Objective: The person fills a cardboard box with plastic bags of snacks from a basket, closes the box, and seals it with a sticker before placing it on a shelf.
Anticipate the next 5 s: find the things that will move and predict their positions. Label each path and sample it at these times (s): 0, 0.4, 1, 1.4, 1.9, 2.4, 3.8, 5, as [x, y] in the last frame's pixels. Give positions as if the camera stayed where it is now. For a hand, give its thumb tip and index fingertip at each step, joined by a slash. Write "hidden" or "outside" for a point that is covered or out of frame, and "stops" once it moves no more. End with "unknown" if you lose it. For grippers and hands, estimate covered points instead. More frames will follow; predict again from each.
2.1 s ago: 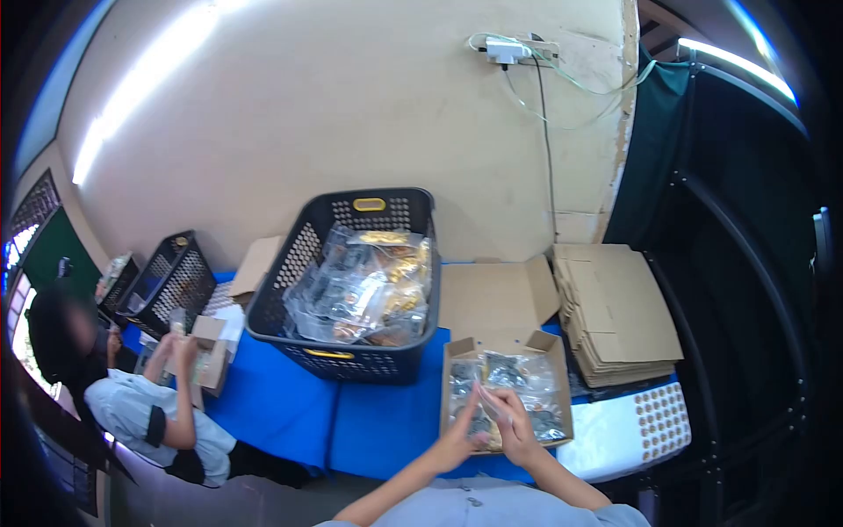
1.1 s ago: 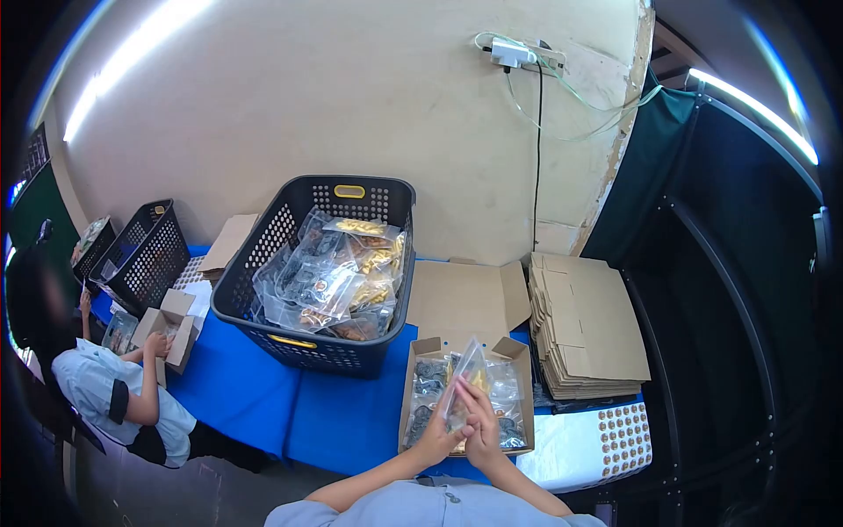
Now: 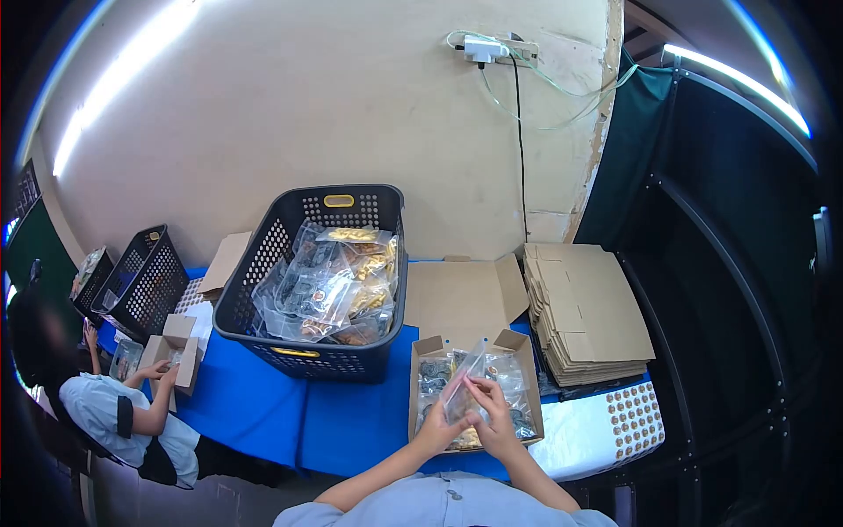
clear plastic bag of yellow snack sticks: [464, 383] [470, 418] [493, 399] [480, 403] [481, 415] [476, 398] [485, 400] [483, 414]
left hand: [478, 418]/[468, 378] [460, 406]/[473, 397] [419, 388]/[441, 364] [477, 414]/[473, 388] [467, 416]/[482, 397] [477, 423]/[468, 389] [479, 418]/[481, 397] [462, 411]/[472, 408]
right hand: [464, 413]/[464, 389] [476, 405]/[485, 399] [524, 390]/[506, 386] [476, 410]/[487, 389] [518, 380]/[503, 389] [480, 410]/[492, 388] [479, 404]/[494, 375] [503, 396]/[499, 393]

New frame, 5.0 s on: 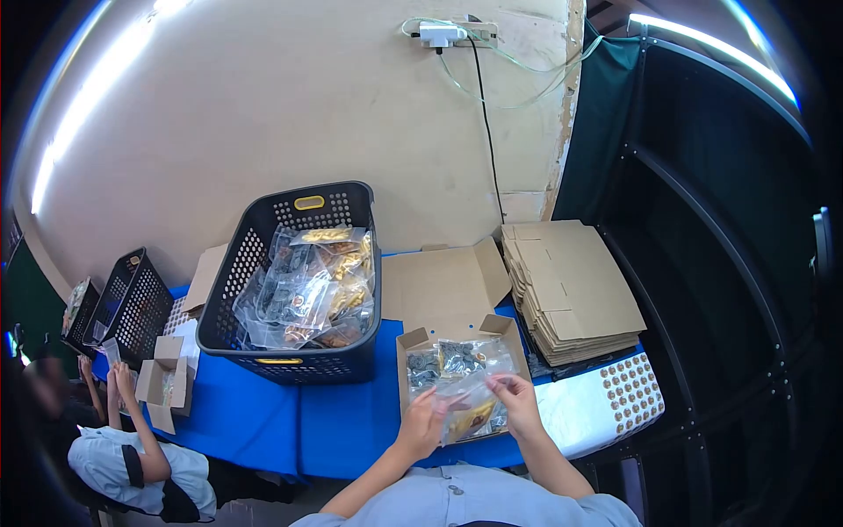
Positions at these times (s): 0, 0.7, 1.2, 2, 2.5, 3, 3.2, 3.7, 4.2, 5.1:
clear plastic bag of yellow snack sticks: [470, 404] [467, 396] [468, 366] [479, 378] [468, 409] [470, 372] [455, 390] [454, 404] [466, 405] [459, 390]
left hand: [447, 404]/[458, 399] [457, 406]/[467, 396] [449, 400]/[443, 369] [438, 393]/[428, 381] [458, 405]/[467, 395] [471, 419]/[454, 376] [451, 406]/[453, 387] [455, 415]/[453, 394] [458, 427]/[436, 381] [454, 409]/[452, 385]
right hand: [490, 384]/[486, 381] [469, 393]/[492, 360] [494, 378]/[482, 372] [498, 372]/[490, 369] [468, 395]/[489, 363] [476, 391]/[465, 378] [462, 400]/[468, 380] [488, 376]/[483, 367] [483, 374]/[482, 371] [459, 395]/[470, 368]

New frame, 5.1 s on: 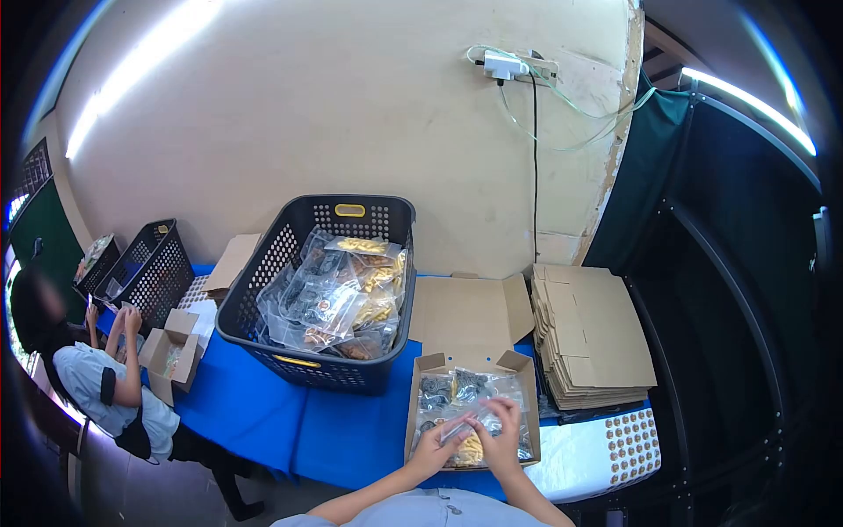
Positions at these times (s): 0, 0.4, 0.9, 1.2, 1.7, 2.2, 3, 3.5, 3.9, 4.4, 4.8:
clear plastic bag of yellow snack sticks: [472, 420] [477, 430] [471, 415] [477, 408] [465, 375] [467, 374] [463, 361] [467, 372] [468, 372] [466, 349] [466, 362]
left hand: [464, 437]/[465, 414] [435, 414]/[424, 389] [467, 426]/[473, 413] [455, 427]/[454, 410] [423, 373]/[415, 365] [448, 415]/[452, 384] [441, 387]/[448, 366] [443, 410]/[459, 387] [437, 401]/[454, 383] [431, 379]/[442, 360] [434, 390]/[455, 373]
right hand: [471, 425]/[487, 401] [499, 407]/[489, 406] [474, 419]/[492, 394] [510, 396]/[500, 398] [501, 395]/[501, 397] [486, 398]/[488, 396] [459, 406]/[460, 392] [515, 400]/[511, 388] [497, 403]/[498, 391] [501, 396]/[495, 378] [495, 410]/[488, 393]

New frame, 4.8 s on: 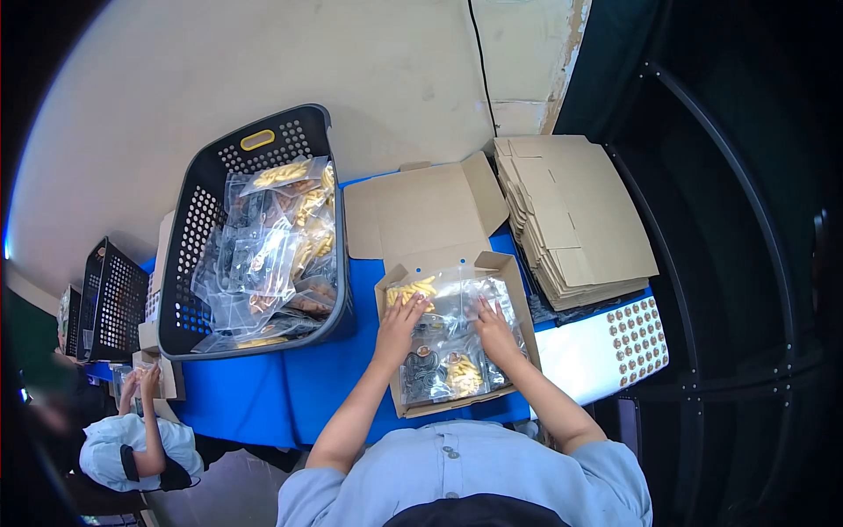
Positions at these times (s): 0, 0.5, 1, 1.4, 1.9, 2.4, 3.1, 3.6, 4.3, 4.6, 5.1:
brown cardboard box with hinged lid: [453, 336] [453, 336] [453, 336] [458, 335] [459, 333] [447, 342] [448, 344] [457, 349] [461, 352] [460, 354] [452, 328]
left hand: [405, 323]/[424, 299] [425, 348]/[435, 320] [439, 329]/[438, 302] [380, 280]/[376, 270] [384, 276]/[381, 272] [382, 278]/[378, 280] [372, 280]/[380, 279] [397, 272]/[398, 269] [395, 335]/[393, 311] [391, 361]/[382, 339] [402, 358]/[382, 337]
right hand: [482, 328]/[469, 309] [484, 334]/[486, 304] [495, 321]/[490, 293] [513, 250]/[510, 246] [498, 239]/[487, 254] [490, 246]/[482, 252] [483, 275]/[479, 273] [536, 270]/[534, 265] [526, 337]/[520, 324] [538, 344]/[534, 336] [513, 324]/[517, 312]

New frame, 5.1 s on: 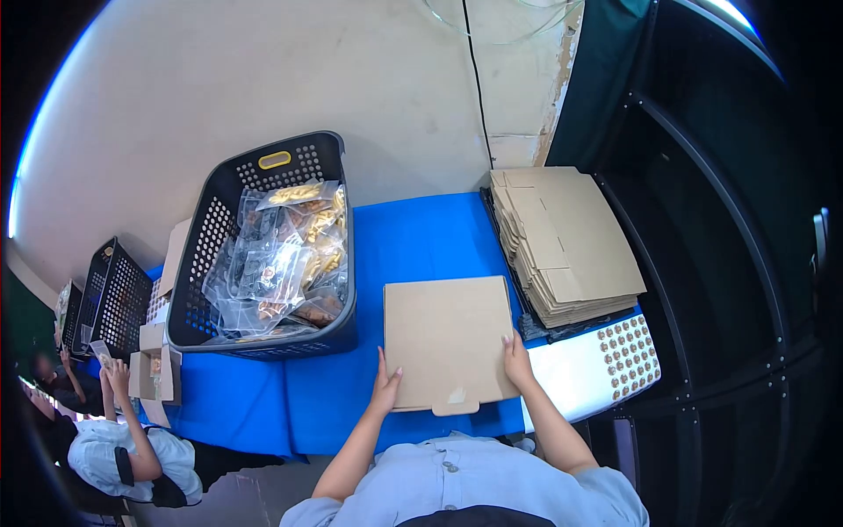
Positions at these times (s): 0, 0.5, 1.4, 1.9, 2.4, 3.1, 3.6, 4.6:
brown cardboard box with hinged lid: [449, 344] [440, 313] stops
small round sticker: hidden hidden hidden hidden hidden [608, 333] [613, 332] [478, 366]
left hand: [401, 369]/[383, 349] [390, 345]/[379, 331] unknown
right hand: [506, 337]/[511, 328] [461, 378]/[448, 336] [466, 366]/[454, 347] [464, 368]/[447, 349] [487, 366]/[478, 355] [600, 337]/[601, 338] [608, 334]/[608, 336] [497, 372]/[502, 358]

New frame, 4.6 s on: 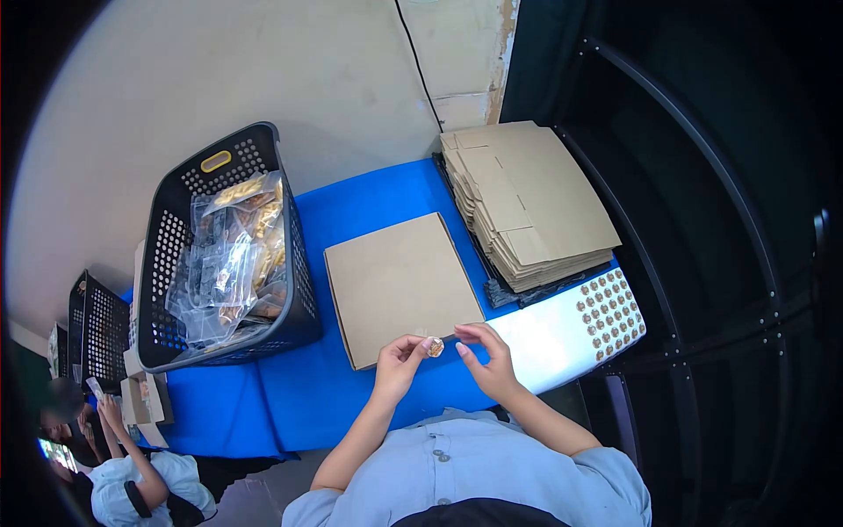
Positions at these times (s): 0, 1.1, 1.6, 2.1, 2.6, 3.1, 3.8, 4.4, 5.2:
brown cardboard box with hinged lid: [400, 289] [400, 289] [400, 289] [400, 289] [400, 289] [400, 289] [400, 289] [400, 289] [408, 346]
small round sticker: [435, 347] [429, 354] [419, 344] stops
left hand: [430, 344]/[435, 346] [405, 349]/[399, 332] [414, 333]/[400, 310] [418, 338]/[401, 309] [422, 345]/[408, 310] [418, 346]/[408, 309] [418, 347]/[407, 309] [377, 343]/[349, 314] [352, 405]/[342, 387]
right hand: [455, 352]/[458, 336] [434, 358]/[433, 356] [422, 345]/[422, 350] [425, 349]/[433, 348] [442, 346]/[439, 352] [422, 334]/[421, 355] [422, 336]/[420, 356] [481, 329]/[484, 326] [500, 328]/[491, 325]

